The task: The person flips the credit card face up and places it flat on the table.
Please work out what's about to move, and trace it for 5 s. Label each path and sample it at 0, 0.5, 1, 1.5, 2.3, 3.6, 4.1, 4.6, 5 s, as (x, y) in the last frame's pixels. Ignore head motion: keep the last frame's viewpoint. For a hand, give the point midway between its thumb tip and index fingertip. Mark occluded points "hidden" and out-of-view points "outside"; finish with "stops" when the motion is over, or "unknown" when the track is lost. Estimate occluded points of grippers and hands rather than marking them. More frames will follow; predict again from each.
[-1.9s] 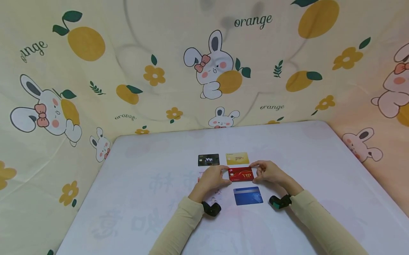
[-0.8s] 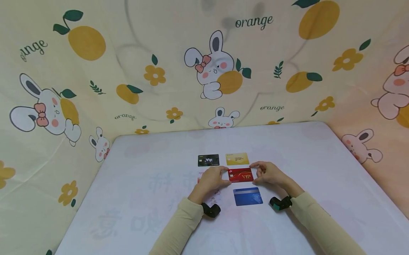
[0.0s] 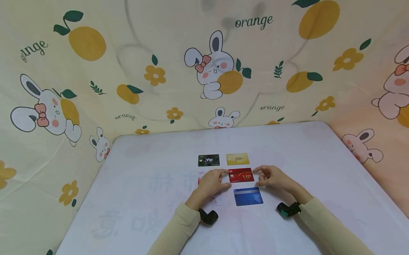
blue VIP credit card: (248, 196) (248, 196) (248, 196) (248, 197) (248, 197) (247, 190) stops
left hand: (234, 178) (237, 187) (241, 196) (243, 198) (243, 198) (242, 194) (242, 192) (252, 189) (255, 188)
right hand: (258, 178) (261, 190) (261, 195) (261, 196) (262, 197) (262, 190) (259, 187) stops

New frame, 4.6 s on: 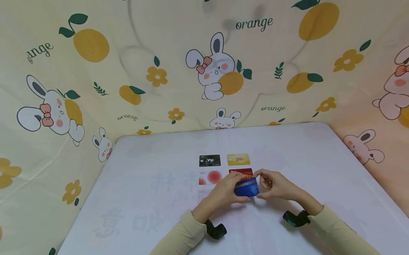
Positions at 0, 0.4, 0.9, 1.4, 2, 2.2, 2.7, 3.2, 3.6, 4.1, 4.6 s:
left hand: (252, 189) (255, 188) (256, 187) (254, 185) (253, 183) (253, 182) (254, 181) (255, 180) (255, 178) (254, 179) (252, 179)
right hand: (259, 188) (259, 189) (257, 187) (256, 189) (253, 192) (252, 192) (250, 195) (250, 193) (250, 193) (251, 193) (254, 193)

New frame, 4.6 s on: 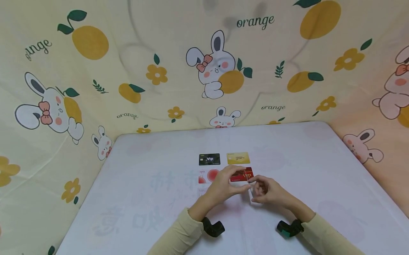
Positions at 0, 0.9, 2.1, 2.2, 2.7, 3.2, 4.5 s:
blue VIP credit card: (250, 185) (248, 187) (247, 188) (247, 188) (247, 190) (246, 193) (246, 194)
left hand: (252, 178) (242, 186) (240, 188) (240, 190) (239, 192) (239, 194) (238, 196)
right hand: (254, 192) (261, 190) (262, 189) (262, 189) (262, 190) (261, 193) (260, 194)

